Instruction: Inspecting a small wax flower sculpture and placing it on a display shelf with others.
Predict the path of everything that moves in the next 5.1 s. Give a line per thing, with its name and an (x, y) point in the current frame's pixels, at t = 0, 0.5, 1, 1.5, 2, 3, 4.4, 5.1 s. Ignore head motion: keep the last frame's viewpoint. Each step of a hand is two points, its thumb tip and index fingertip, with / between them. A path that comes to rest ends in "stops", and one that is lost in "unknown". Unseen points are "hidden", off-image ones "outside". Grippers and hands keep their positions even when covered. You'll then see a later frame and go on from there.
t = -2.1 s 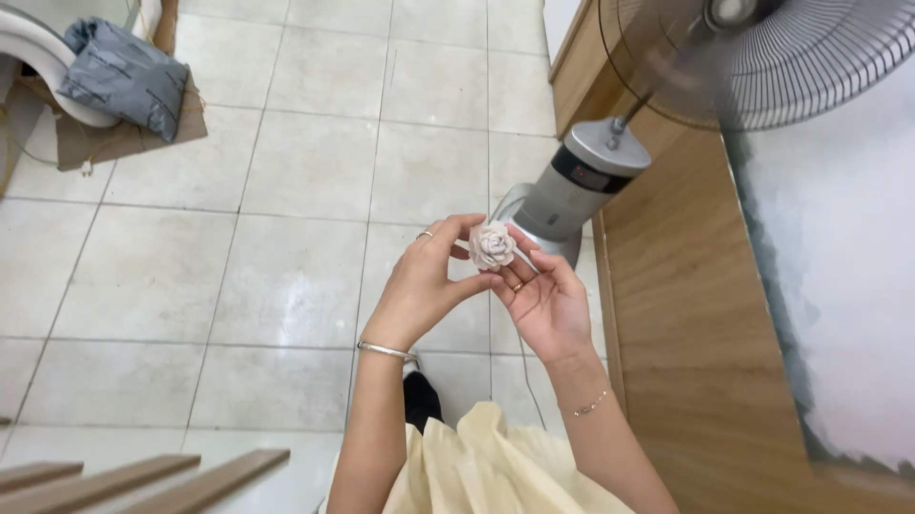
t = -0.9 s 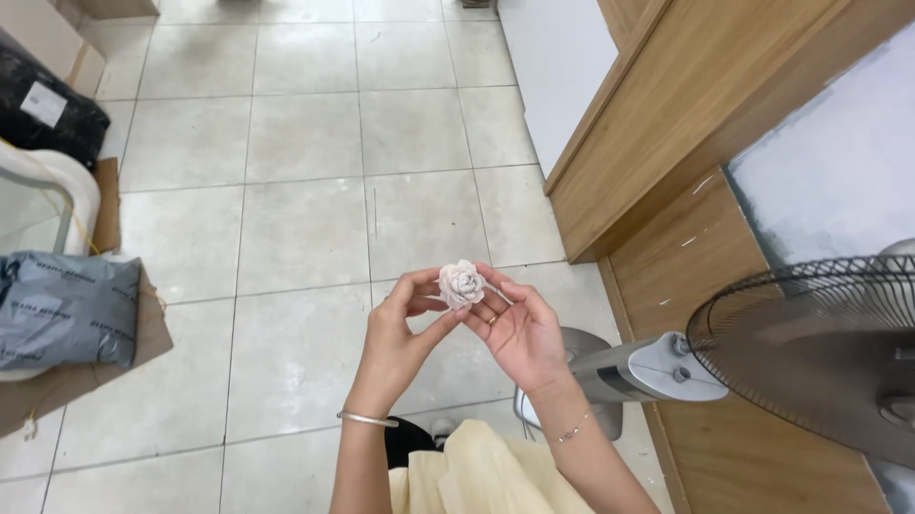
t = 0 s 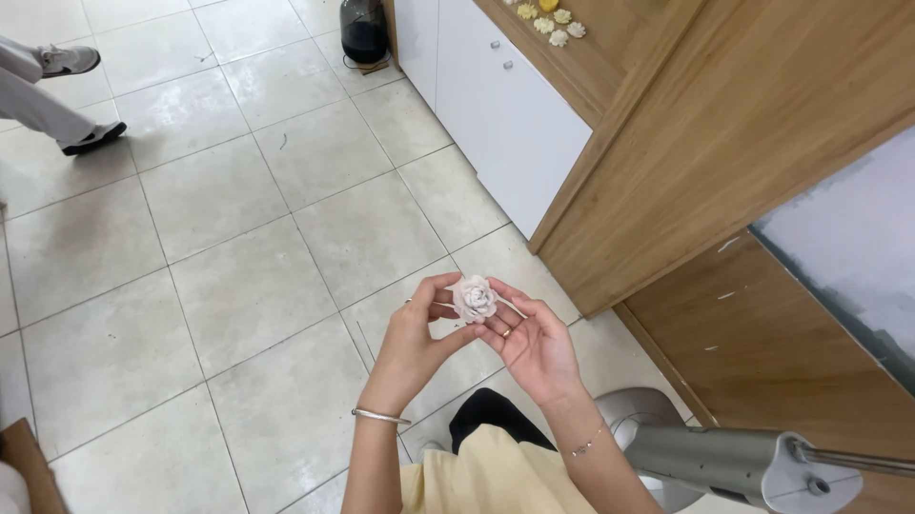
pale pink wax rose: (475, 298) (479, 73) outside outside outside outside outside hidden
left hand: (482, 329)/(458, 277) (480, 137)/(466, 99) (525, 47)/(521, 23) outside outside outside (507, 48)/(521, 62) (438, 141)/(452, 160)
right hand: (521, 298)/(487, 280) (511, 124)/(488, 118) (555, 48)/(539, 44) (553, 11)/(564, 8) (551, 7)/(558, 15) (571, 47)/(593, 46) (503, 109)/(511, 120) (416, 186)/(425, 202)

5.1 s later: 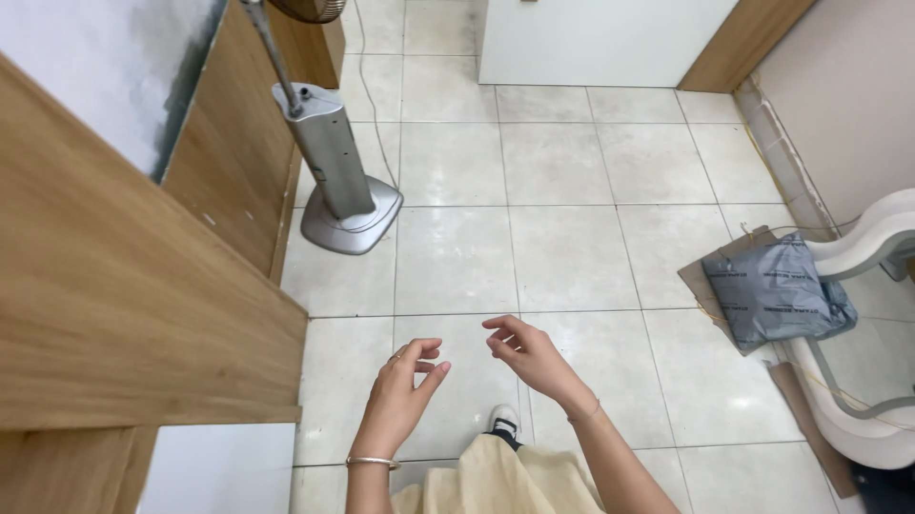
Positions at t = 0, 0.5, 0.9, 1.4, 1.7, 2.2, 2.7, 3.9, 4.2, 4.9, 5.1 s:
left hand: (445, 364)/(435, 345) (571, 266)/(558, 252) (571, 171)/(557, 157) (542, 46)/(537, 41) (530, 15)/(523, 10) outside outside outside outside outside outside
right hand: (487, 341)/(482, 328) (616, 262)/(610, 252) (622, 178)/(621, 172) (586, 69)/(582, 53) (569, 25)/(566, 16) outside outside outside outside outside outside

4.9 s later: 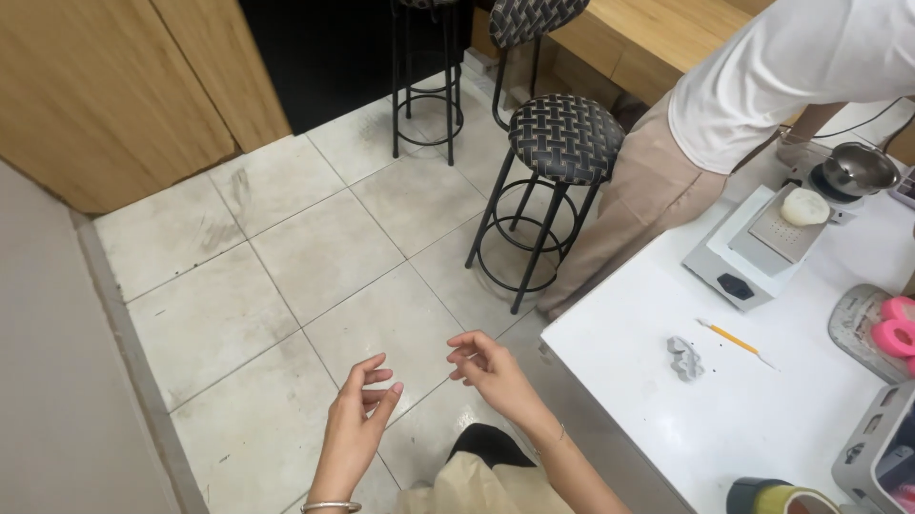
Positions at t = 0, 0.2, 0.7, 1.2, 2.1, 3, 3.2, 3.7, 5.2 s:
left hand: (399, 389)/(383, 358) (395, 328)/(386, 308) (383, 158)/(367, 137) (393, 78)/(380, 62) outside outside outside outside outside
right hand: (464, 361)/(452, 346) (461, 311)/(452, 298) (436, 149)/(429, 139) (439, 99)/(434, 92) outside outside outside outside outside

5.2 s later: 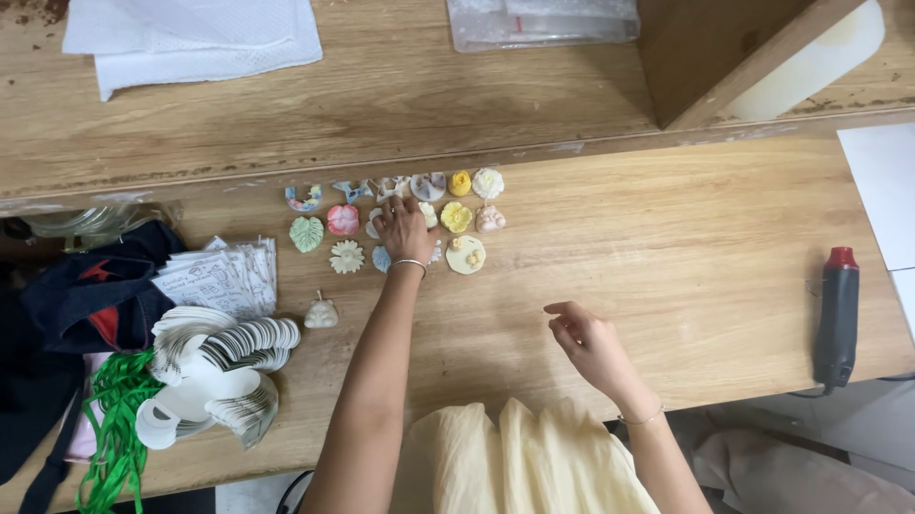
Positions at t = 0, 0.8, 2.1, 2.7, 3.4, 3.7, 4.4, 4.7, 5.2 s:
cream wax dahlia flower: (426, 216) (542, 284) (547, 274) (520, 268) (570, 280) (588, 293) (609, 310) (622, 307) (628, 292)
left hand: (437, 229)/(410, 204) (563, 309)/(533, 258) (545, 296)/(540, 262) (489, 268)/(529, 261) (577, 312)/(560, 260) (614, 346)/(571, 268) (639, 349)/(616, 278) (648, 333)/(616, 276) (607, 282)/(637, 282)
right hand: (553, 324)/(547, 309) (601, 271)/(551, 264) (607, 309)/(567, 271) (611, 321)/(576, 278) (622, 323)/(591, 274) (637, 324)/(603, 276) (679, 327)/(612, 287) (693, 338)/(625, 293) (707, 355)/(678, 317)

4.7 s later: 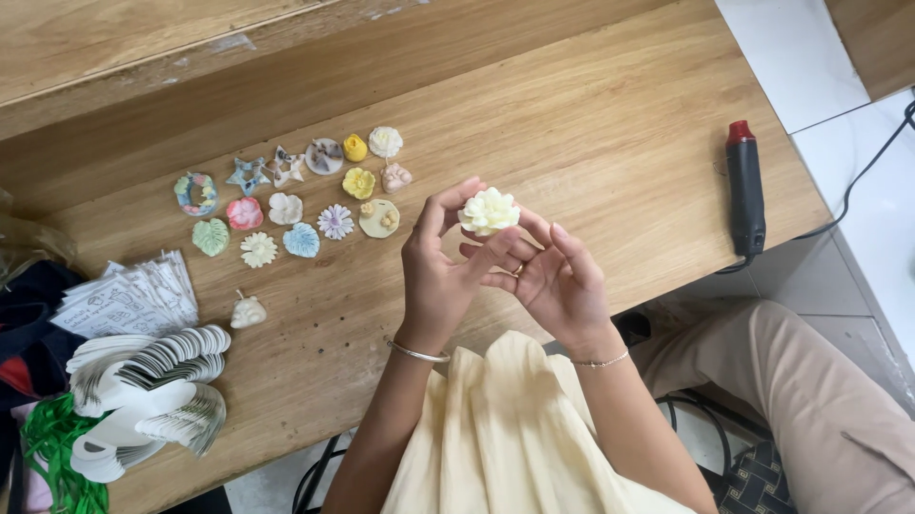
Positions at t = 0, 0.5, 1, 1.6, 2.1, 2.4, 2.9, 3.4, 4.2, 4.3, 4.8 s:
cream wax dahlia flower: (489, 213) (503, 199) (514, 189) (521, 228) (489, 279) (445, 356) outside outside outside outside outside
left hand: (512, 230)/(476, 184) (470, 192)/(510, 187) (488, 196)/(517, 179) (479, 233)/(484, 207) (521, 353)/(402, 280) (471, 440)/(399, 398) outside outside outside outside outside
right hand: (558, 224)/(499, 201) (580, 238)/(552, 210) (529, 226)/(553, 164) (526, 251)/(517, 196) (520, 252)/(474, 258) (458, 313)/(421, 360) outside outside outside outside outside

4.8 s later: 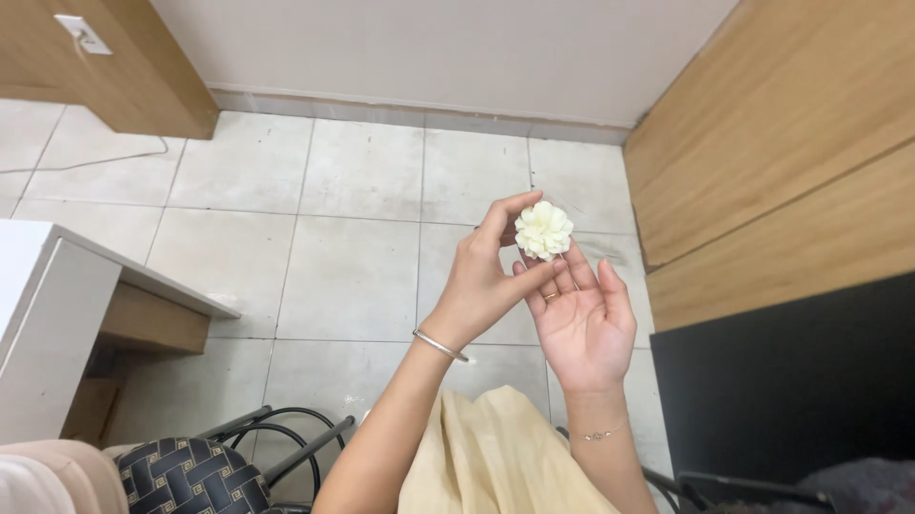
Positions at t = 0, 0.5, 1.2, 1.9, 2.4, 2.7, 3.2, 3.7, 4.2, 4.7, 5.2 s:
cream wax dahlia flower: (543, 231) (420, 108) (298, 54) outside outside outside outside outside outside outside outside
left hand: (554, 265)/(538, 194) (444, 134)/(396, 81) (328, 60)/(268, 44) outside outside outside outside outside outside outside outside
right hand: (608, 265)/(560, 235) (480, 121)/(440, 121) (345, 52)/(312, 72) outside outside outside outside outside outside outside outside

